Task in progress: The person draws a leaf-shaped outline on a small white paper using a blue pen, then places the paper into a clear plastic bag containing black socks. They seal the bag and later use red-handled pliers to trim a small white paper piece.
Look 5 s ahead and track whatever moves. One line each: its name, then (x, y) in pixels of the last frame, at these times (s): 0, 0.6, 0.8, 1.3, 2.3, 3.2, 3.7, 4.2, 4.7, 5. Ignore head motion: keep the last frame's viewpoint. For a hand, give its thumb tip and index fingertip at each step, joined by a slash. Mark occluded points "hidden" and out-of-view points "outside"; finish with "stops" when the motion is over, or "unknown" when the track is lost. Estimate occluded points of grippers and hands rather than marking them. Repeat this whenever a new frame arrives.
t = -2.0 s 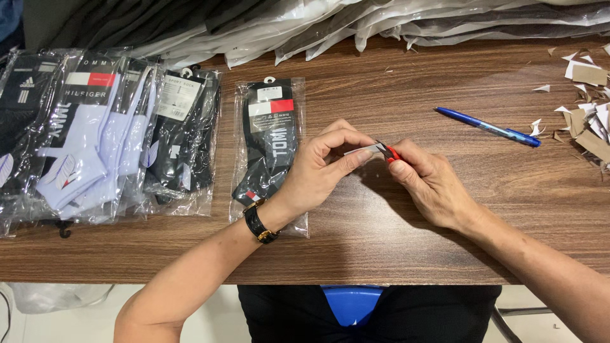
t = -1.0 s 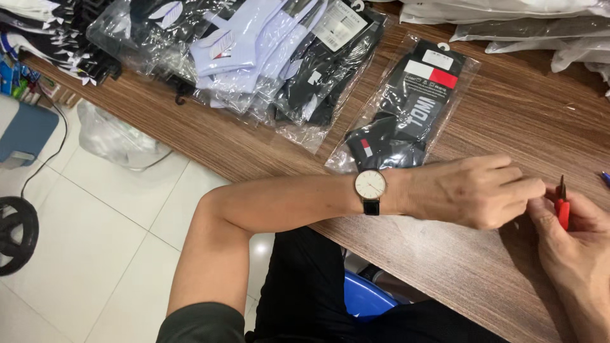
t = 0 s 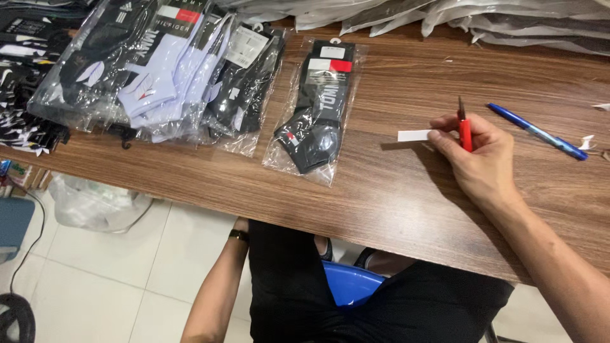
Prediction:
red-handled pliers: (464, 129) (471, 124) (468, 129) (452, 122) (441, 121) (444, 120) (445, 121) (443, 121) (446, 125) (447, 126)
small white paper piece: (414, 136) (421, 143) (431, 148) (429, 101) (429, 115) (431, 115) (431, 115) (430, 121) (428, 126) (426, 130)
left hand: (254, 209)/(260, 212) (344, 254)/(354, 217) (428, 166)/(441, 143) (427, 104)/(440, 100) (422, 114)/(431, 111) (425, 113)/(433, 112) (426, 113)/(434, 111) (427, 118)/(434, 117) (429, 120)/(435, 122) (428, 123)/(431, 128)
right hand: (435, 137)/(434, 126) (439, 142)/(436, 137) (442, 142)/(437, 138) (462, 120)/(441, 130) (447, 125)/(431, 136) (450, 126)/(433, 135) (451, 125)/(434, 135) (452, 126)/(436, 138) (454, 128)/(444, 146) (455, 130)/(455, 152)

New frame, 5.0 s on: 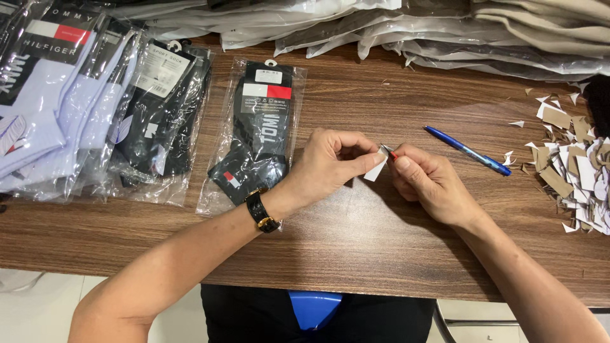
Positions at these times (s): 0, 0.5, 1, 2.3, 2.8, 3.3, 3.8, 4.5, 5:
red-handled pliers: (394, 156) (393, 158) (416, 151) (422, 137) (396, 148) (395, 149) (395, 147) (403, 153) (399, 152)
small white paper piece: (376, 164) (376, 165) (376, 153) (384, 148) (380, 140) (379, 143) (381, 144) (379, 136) (380, 138)
left hand: (379, 158)/(381, 161) (379, 161)/(380, 163) (374, 154)/(376, 147) (378, 156)/(385, 136) (374, 148)/(382, 137) (376, 150)/(386, 140) (377, 151)/(386, 141) (373, 143)/(382, 132) (374, 143)/(380, 135)
right hand: (402, 161)/(403, 182) (401, 162)/(399, 183) (426, 148)/(403, 163) (420, 137)/(396, 145) (404, 152)/(379, 159) (407, 150)/(386, 166) (408, 151)/(393, 169) (413, 150)/(390, 166) (398, 162)/(389, 166)

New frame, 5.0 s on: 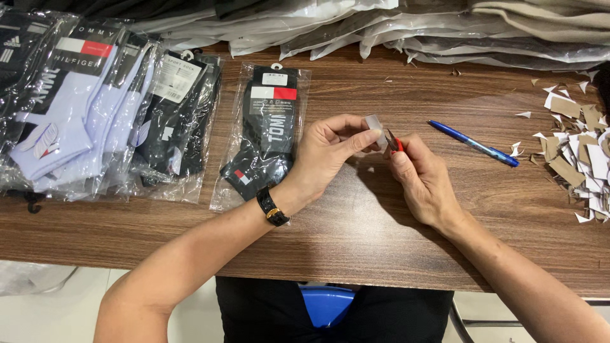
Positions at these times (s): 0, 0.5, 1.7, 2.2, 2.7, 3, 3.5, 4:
small white paper piece: (376, 132) (379, 135) (380, 137) (380, 137) (384, 143) (385, 144) stops
left hand: (371, 137)/(377, 129) (373, 140)/(381, 133) (373, 139)/(384, 135) (375, 140)/(384, 135) (378, 143)/(385, 140) (378, 145)/(386, 141) (378, 144)/(385, 138) (382, 150)/(389, 147)

